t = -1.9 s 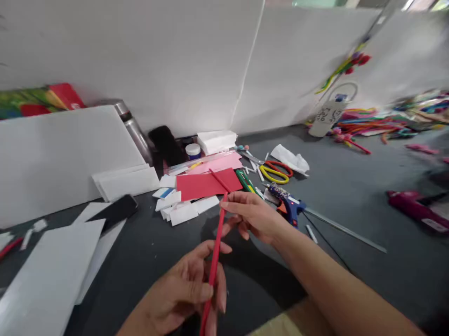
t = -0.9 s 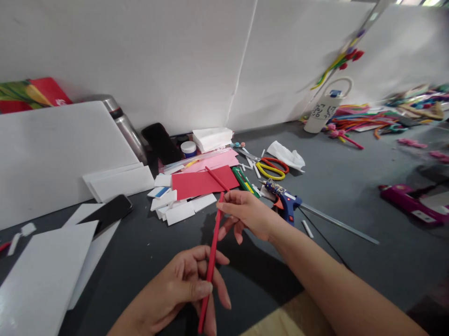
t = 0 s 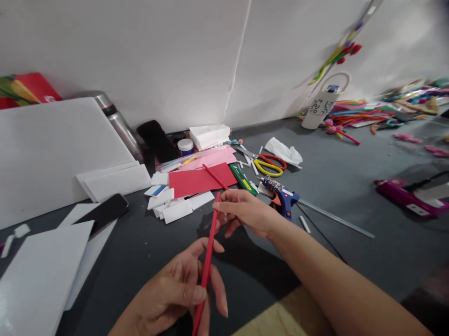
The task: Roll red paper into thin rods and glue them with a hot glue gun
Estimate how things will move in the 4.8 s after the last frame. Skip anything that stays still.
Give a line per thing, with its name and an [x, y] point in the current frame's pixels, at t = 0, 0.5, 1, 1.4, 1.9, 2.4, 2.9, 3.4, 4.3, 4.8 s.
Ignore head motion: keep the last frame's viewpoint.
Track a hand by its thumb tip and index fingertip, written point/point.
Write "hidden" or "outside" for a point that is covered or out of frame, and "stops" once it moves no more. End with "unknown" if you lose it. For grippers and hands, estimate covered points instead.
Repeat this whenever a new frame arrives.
rolled red paper rod: [207, 264] [209, 264] [212, 252] [210, 249] [207, 228] [204, 228] [199, 225] [200, 226] [203, 227] [207, 228]
left hand: [208, 291]/[220, 253] [212, 290]/[221, 253] [214, 274]/[213, 232] [215, 270]/[213, 236] [205, 252]/[206, 229] [204, 243]/[199, 232] [194, 241]/[195, 239] [193, 243]/[196, 242] [197, 240]/[196, 242] [198, 242]/[198, 245]
right hand: [212, 206]/[220, 213] [211, 206]/[218, 212] [216, 198]/[220, 204] [217, 196]/[217, 198] [214, 199]/[215, 203] [208, 217]/[208, 217] [199, 232]/[200, 221] [199, 217]/[197, 219] [208, 205]/[216, 207] [216, 191]/[228, 201]

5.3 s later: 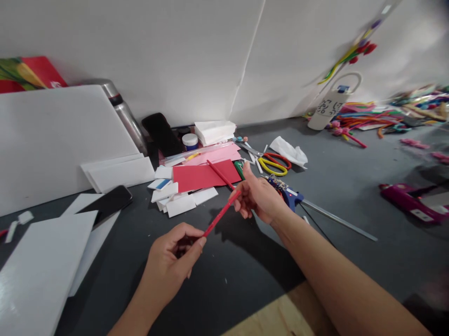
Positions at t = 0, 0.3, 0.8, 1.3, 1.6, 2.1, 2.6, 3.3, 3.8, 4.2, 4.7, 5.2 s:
rolled red paper rod: [213, 225] [207, 220] [209, 223] [207, 222] [208, 223] [211, 224] [209, 223] [208, 223] [208, 221] [215, 216] [221, 209] [221, 210]
left hand: [204, 240]/[203, 241] [199, 233]/[197, 236] [201, 236]/[201, 238] [201, 235]/[201, 237] [202, 239]/[204, 240] [205, 239]/[205, 241] [203, 238]/[205, 239] [202, 239]/[205, 239] [203, 237]/[204, 238] [191, 227]/[203, 232] [203, 234]/[205, 237] [205, 234]/[208, 236]
right hand: [242, 166]/[233, 199] [229, 187]/[226, 191] [229, 185]/[230, 194] [205, 231]/[204, 224] [203, 223]/[205, 227] [219, 189]/[223, 203] [205, 219]/[210, 225] [206, 217]/[212, 220] [205, 222]/[206, 221] [219, 199]/[222, 203] [225, 194]/[227, 198] [219, 208]/[220, 209]

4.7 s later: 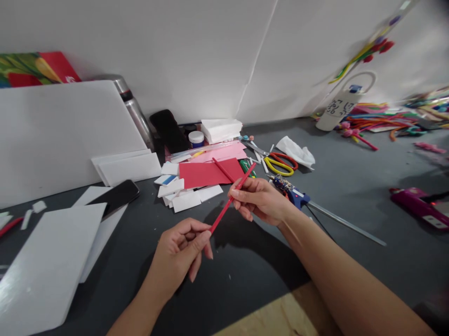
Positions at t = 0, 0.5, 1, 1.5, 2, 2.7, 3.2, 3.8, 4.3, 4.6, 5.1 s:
rolled red paper rod: [227, 206] [227, 207] [227, 208] [227, 208] [223, 207] [219, 207] [216, 216] [215, 217] [212, 217] stops
left hand: [209, 230]/[210, 234] [211, 230]/[213, 232] [211, 234]/[214, 233] [210, 233]/[216, 229] [213, 230]/[209, 232] [206, 233]/[208, 235] [213, 232]/[210, 234] [207, 239]/[212, 232] [206, 234]/[208, 232] stops
right hand: [232, 191]/[233, 195] [225, 204]/[227, 206] [227, 206]/[227, 206] [227, 205]/[226, 206] [215, 208]/[219, 212] [210, 218]/[214, 217] [211, 214]/[214, 217] [220, 205]/[222, 205] [208, 212]/[215, 216] [221, 192]/[225, 202] [225, 187]/[229, 200]

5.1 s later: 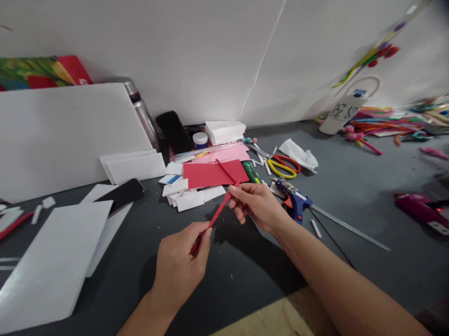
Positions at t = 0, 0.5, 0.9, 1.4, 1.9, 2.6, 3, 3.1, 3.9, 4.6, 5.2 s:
rolled red paper rod: [215, 217] [217, 218] [216, 219] [216, 218] [216, 217] [212, 217] [212, 217] [212, 217] [212, 217] [208, 213] [206, 211]
left hand: [209, 234]/[212, 231] [210, 236]/[213, 235] [210, 233]/[214, 236] [211, 234]/[213, 235] [211, 234]/[215, 230] [208, 232]/[210, 228] [208, 232]/[210, 229] [207, 232]/[210, 229] [207, 233]/[210, 230] [205, 226]/[205, 227] [202, 222]/[202, 223]
right hand: [229, 187]/[232, 201] [243, 175]/[244, 190] [239, 180]/[240, 193] [252, 169]/[252, 179] [216, 209]/[220, 217] [220, 196]/[218, 209] [218, 201]/[223, 213] [218, 199]/[222, 212] [227, 190]/[229, 202] [248, 176]/[243, 179] [225, 200]/[219, 199]

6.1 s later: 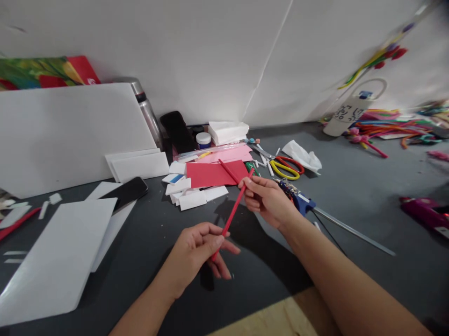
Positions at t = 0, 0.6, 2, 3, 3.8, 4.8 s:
rolled red paper rod: [232, 215] [249, 222] [226, 219] [210, 247] [207, 247] [213, 250]
left hand: [227, 234]/[227, 238] [218, 230]/[210, 251] [228, 235]/[223, 242] [216, 223]/[215, 229] [213, 221]/[215, 226] [218, 225]/[219, 228]
right hand: [244, 180]/[246, 188] [247, 178]/[249, 186] [238, 182]/[233, 192] [224, 194]/[229, 210] [225, 199]/[219, 204] [223, 205]/[221, 209]

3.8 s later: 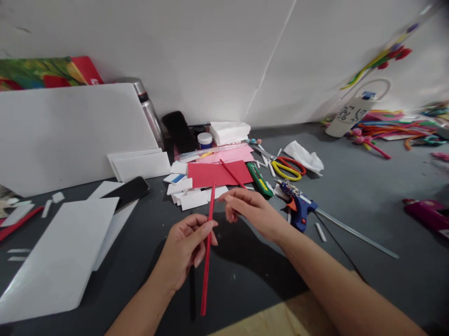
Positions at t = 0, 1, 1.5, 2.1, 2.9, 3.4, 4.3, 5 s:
rolled red paper rod: [208, 247] [214, 251] [214, 251] [213, 214] [194, 199] [191, 199] [195, 200] [187, 196]
blue hot glue gun: [300, 205] [300, 205] [300, 205] [300, 205] [300, 205] [300, 205] [309, 204] [269, 219]
left hand: [214, 222]/[216, 227] [219, 226]/[220, 229] [218, 224]/[217, 228] [220, 226]/[216, 236] [208, 218]/[205, 213] [204, 215]/[201, 212] [211, 218]/[206, 213] [203, 213]/[199, 212]
right hand: [226, 200]/[221, 204] [224, 205]/[222, 209] [214, 211]/[214, 224] [219, 211]/[221, 219] [214, 237]/[214, 242] [237, 215]/[225, 215] [302, 213]/[308, 221] [268, 233]/[260, 230]

